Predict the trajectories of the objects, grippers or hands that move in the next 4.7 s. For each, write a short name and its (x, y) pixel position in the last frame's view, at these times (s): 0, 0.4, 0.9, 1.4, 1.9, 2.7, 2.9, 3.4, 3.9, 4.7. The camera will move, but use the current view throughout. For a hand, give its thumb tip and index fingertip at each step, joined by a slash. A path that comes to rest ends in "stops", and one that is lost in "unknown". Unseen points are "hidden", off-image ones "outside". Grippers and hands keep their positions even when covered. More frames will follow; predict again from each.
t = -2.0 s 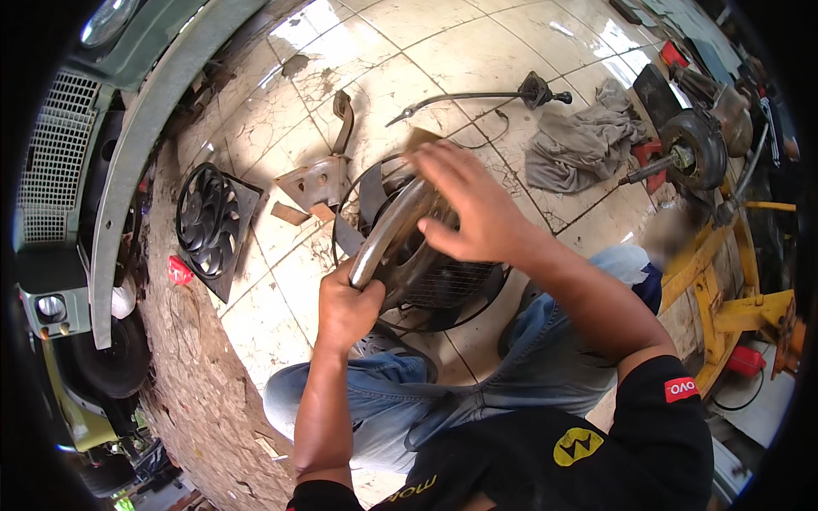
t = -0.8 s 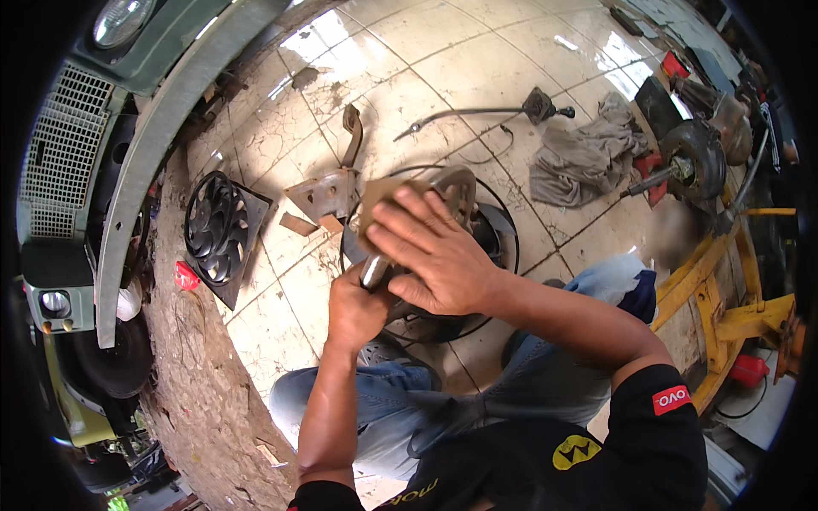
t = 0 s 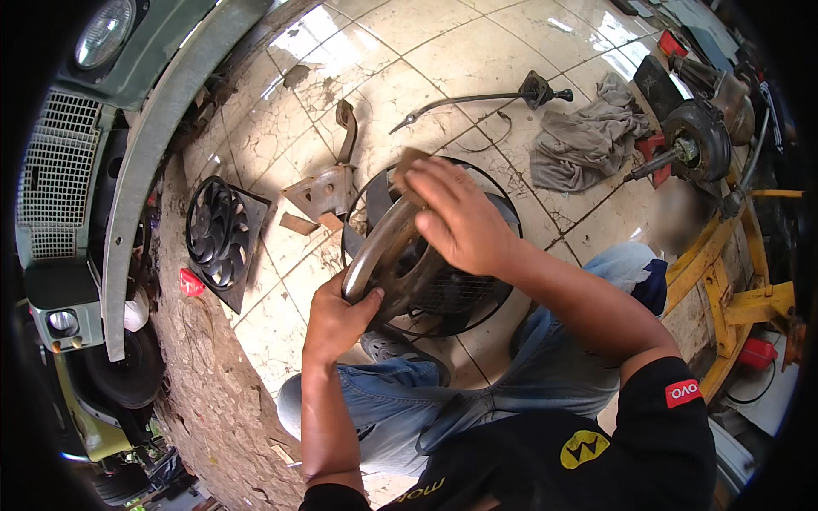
round rusty metal plate: (396, 255) (395, 258) (399, 260) (395, 258) (390, 265) (392, 277) (405, 251) (397, 262) (400, 258) (404, 255)
brown sandpaper sheet: (412, 170) (407, 163) (408, 179) (406, 181) (387, 186) (371, 212) (430, 173) (391, 202) (403, 184) (411, 183)
left hand: (378, 296)/(373, 276) (381, 283)/(367, 258) (391, 275)/(382, 260) (374, 281)/(376, 261) (369, 290)/(368, 290) (378, 296)/(373, 289) (378, 299)/(374, 291) (375, 296)/(375, 287) (377, 294)/(376, 279) (378, 296)/(375, 274)
right hand: (413, 223)/(411, 175) (407, 200)/(403, 173) (409, 220)/(404, 167) (407, 212)/(396, 160) (420, 232)/(377, 210) (420, 260)/(369, 223) (443, 204)/(417, 160) (424, 227)/(398, 183) (428, 222)/(404, 178) (435, 211)/(410, 173)

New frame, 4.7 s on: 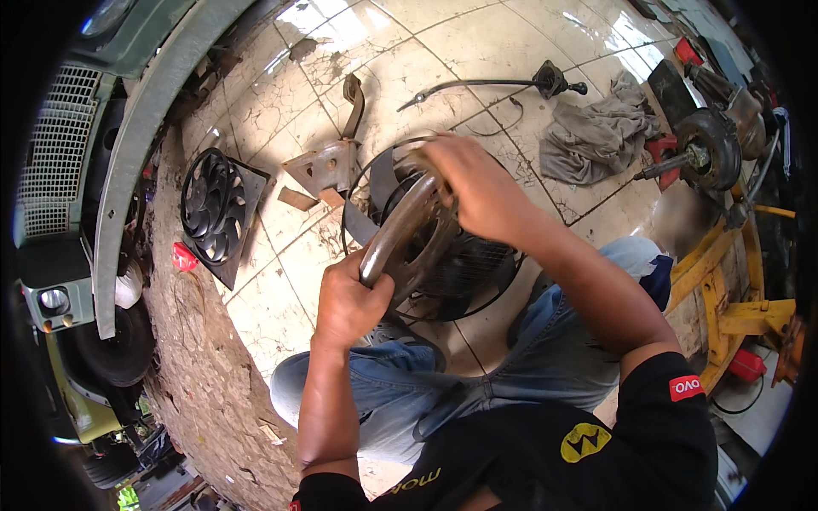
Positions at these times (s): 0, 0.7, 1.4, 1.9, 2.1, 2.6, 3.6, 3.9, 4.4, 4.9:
round rusty metal plate: (412, 235) (418, 232) (404, 244) (411, 235) (402, 260) (413, 231) (412, 239) (410, 239) (414, 236) (403, 244)
brown sandpaper sheet: (424, 161) (438, 157) (412, 164) (433, 178) (396, 201) (455, 154) (426, 171) (424, 174) (449, 161) (418, 160)
left hand: (383, 277)/(380, 254) (388, 276)/(384, 270) (385, 274)/(383, 261) (382, 274)/(380, 264) (383, 276)/(380, 255) (381, 276)/(377, 268) (384, 281)/(381, 268) (383, 277)/(379, 267) (381, 277)/(378, 271) (386, 277)/(384, 260)
right hand: (448, 192)/(425, 150) (452, 191)/(421, 155) (448, 225)/(397, 186) (462, 210)/(418, 168) (452, 236)/(394, 205) (463, 198)/(449, 143) (464, 210)/(436, 148) (462, 219)/(436, 157) (472, 203)/(437, 138) (447, 226)/(397, 175)

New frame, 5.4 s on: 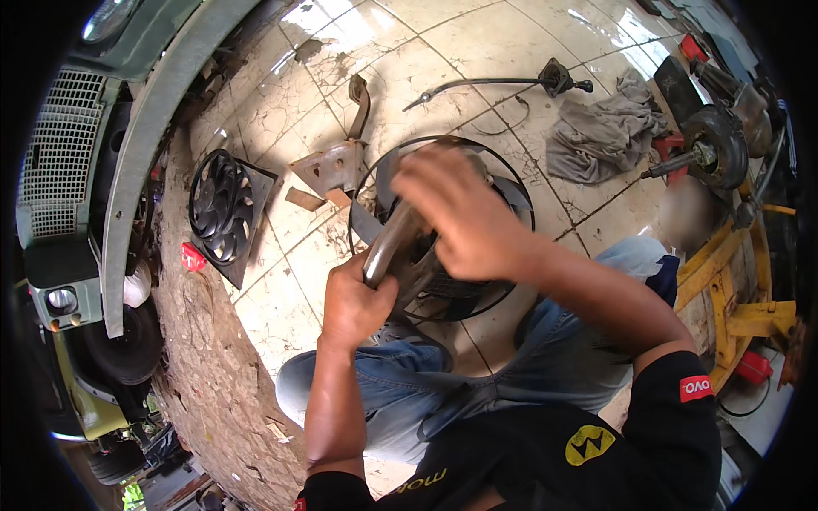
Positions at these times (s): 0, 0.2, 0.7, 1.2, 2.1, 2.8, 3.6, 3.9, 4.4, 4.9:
round rusty metal plate: (406, 245) (418, 230) (404, 254) (415, 236) (415, 237) (419, 232) (403, 261) (404, 260) (411, 235) (403, 240)
brown sandpaper sheet: (412, 171) (452, 157) (400, 194) (429, 158) (430, 163) (444, 148) (389, 184) (395, 180) (435, 131) (392, 144)
right hand: (446, 222)/(400, 177) (464, 201)/(441, 140) (438, 232)/(396, 191) (454, 197)/(412, 148) (467, 191)/(424, 137) (458, 189)/(437, 138) (416, 229)/(371, 205) (415, 231)/(376, 190) (433, 192)/(433, 126) (425, 205)/(380, 163)

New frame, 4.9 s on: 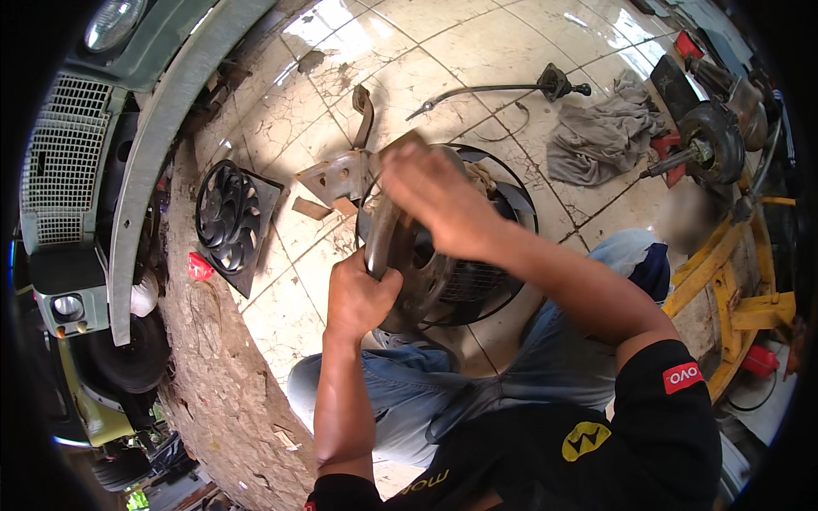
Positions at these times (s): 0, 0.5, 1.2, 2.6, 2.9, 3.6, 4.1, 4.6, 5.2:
round rusty metal plate: (409, 245) (412, 241) (426, 236) (407, 241) (405, 243) (416, 237) (413, 269) (403, 255) (407, 245)
brown sandpaper sheet: (397, 153) (424, 161) (464, 174) (433, 161) (424, 167) (433, 161) (377, 232) (387, 205) (398, 199)
left hand: (391, 270)/(388, 265) (382, 273)/(382, 264) (404, 235)/(404, 200) (379, 274)/(382, 255) (380, 278)/(383, 261) (384, 275)/(388, 244) (383, 276)/(391, 254) (384, 272)/(392, 246) (391, 266)/(391, 246)
right hand: (430, 211)/(386, 172) (447, 200)/(424, 157) (477, 193)/(452, 159) (446, 210)/(420, 154) (440, 212)/(419, 155) (446, 208)/(418, 165) (434, 231)/(386, 194) (439, 236)/(393, 195) (449, 228)/(396, 188)

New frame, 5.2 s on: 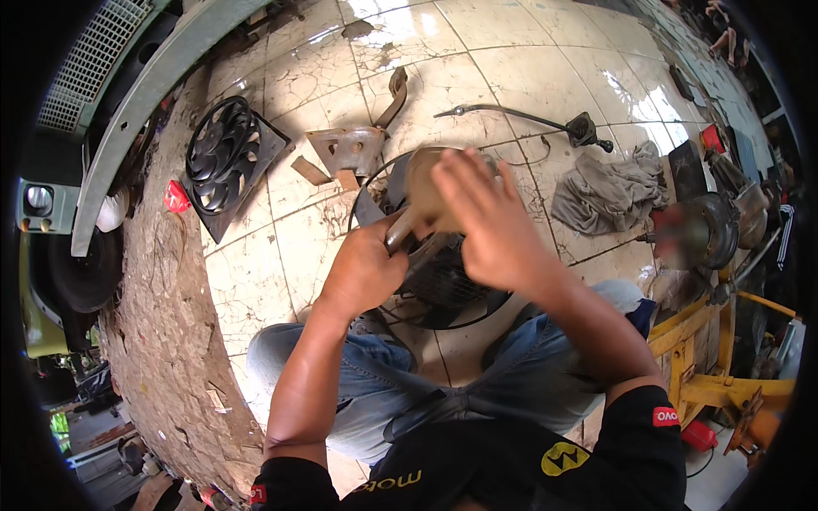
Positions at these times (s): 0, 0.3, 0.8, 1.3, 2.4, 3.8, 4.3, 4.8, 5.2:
round rusty metal plate: (419, 235) (428, 222) (425, 236) (433, 242) (427, 236) (421, 241) (422, 231) (434, 223) (427, 238)
brown sandpaper sheet: (431, 187) (464, 169) (434, 180) (427, 206) (426, 184) (411, 189) (424, 167) (456, 157) (424, 176)
left hand: (399, 251)/(402, 232) (402, 256)/(406, 207) (418, 262)/(424, 211) (414, 265)/(431, 205) (421, 261)/(427, 206) (411, 257)/(423, 200) (411, 260)/(420, 207) (417, 256)/(424, 202) (424, 252)/(423, 213)
right hand: (468, 231)/(435, 175) (474, 217)/(466, 149) (473, 222)/(442, 164) (470, 241)/(430, 195) (474, 232)/(426, 194) (465, 244)/(407, 223) (465, 228)/(413, 198) (475, 215)/(432, 175) (459, 231)/(416, 192)

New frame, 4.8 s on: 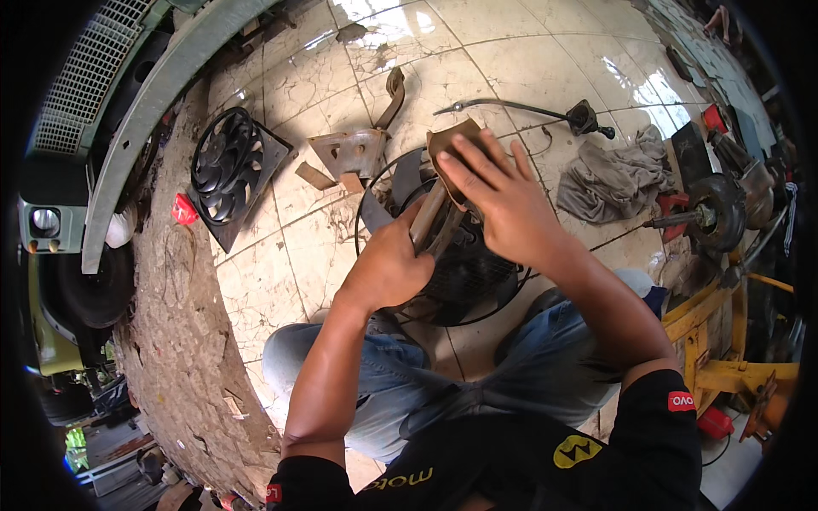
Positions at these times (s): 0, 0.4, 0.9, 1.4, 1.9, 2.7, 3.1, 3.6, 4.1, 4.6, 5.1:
round rusty metal plate: (437, 220) (431, 236) (438, 226) (435, 224) (456, 222) (480, 203) (474, 207) (474, 198) (476, 193) (476, 187) (470, 189)
brown sandpaper sheet: (454, 153) (423, 174) (428, 167) (427, 166) (450, 161) (495, 150) (493, 161) (495, 147) (489, 138) (495, 133) (476, 135)
left hand: (422, 253)/(426, 199) (428, 249)/(426, 211) (435, 240)/(436, 210) (433, 246)/(435, 210) (458, 237)/(453, 211) (471, 231)/(475, 206) (467, 230)/(470, 203) (467, 219)/(474, 189) (459, 208)/(451, 198) stops
right hand: (477, 209)/(430, 173) (462, 226)/(416, 190) (466, 216)/(422, 179) (469, 215)/(428, 175) (477, 212)/(454, 163) (508, 198)/(487, 145) (516, 220)/(498, 166) (499, 202)/(485, 158) (506, 196)/(483, 153) (494, 206)/(480, 147) (488, 205)/(471, 147)

